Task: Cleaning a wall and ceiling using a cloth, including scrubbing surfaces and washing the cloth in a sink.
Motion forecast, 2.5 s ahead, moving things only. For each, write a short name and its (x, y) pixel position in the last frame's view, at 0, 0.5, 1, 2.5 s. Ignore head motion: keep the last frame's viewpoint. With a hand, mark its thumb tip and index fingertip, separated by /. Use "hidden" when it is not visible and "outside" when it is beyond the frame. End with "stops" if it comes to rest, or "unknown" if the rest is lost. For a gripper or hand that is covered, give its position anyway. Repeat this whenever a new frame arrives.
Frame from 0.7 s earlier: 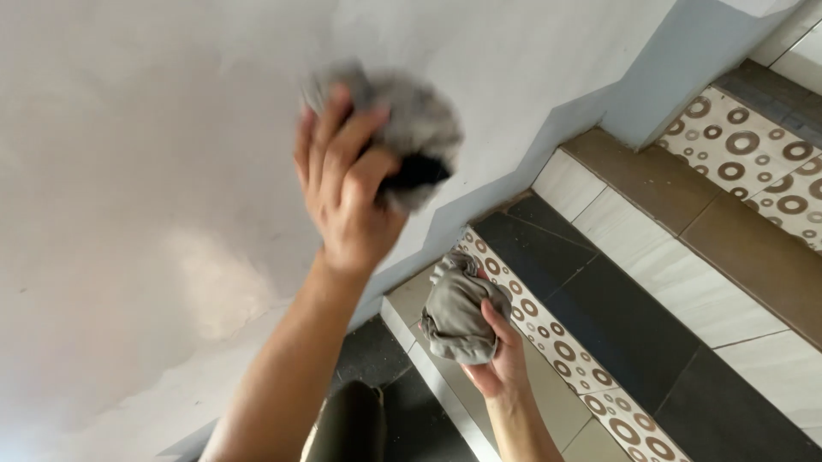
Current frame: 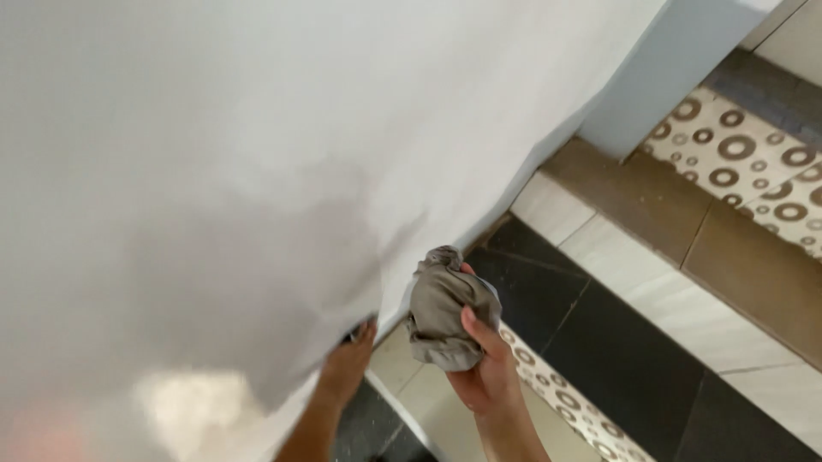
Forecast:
gray cloth with black patch: (358, 331) (392, 396) (377, 373) (298, 377)
crumpled gray cloth: (450, 312) (419, 215) (406, 317) (378, 324)
left hand: (354, 355)/(370, 334) (393, 397)/(388, 367) (395, 419)/(381, 357) (324, 395)/(336, 348)
right hand: (462, 315)/(460, 269) (387, 262)/(401, 223) (394, 365)/(383, 311) (408, 351)/(345, 318)

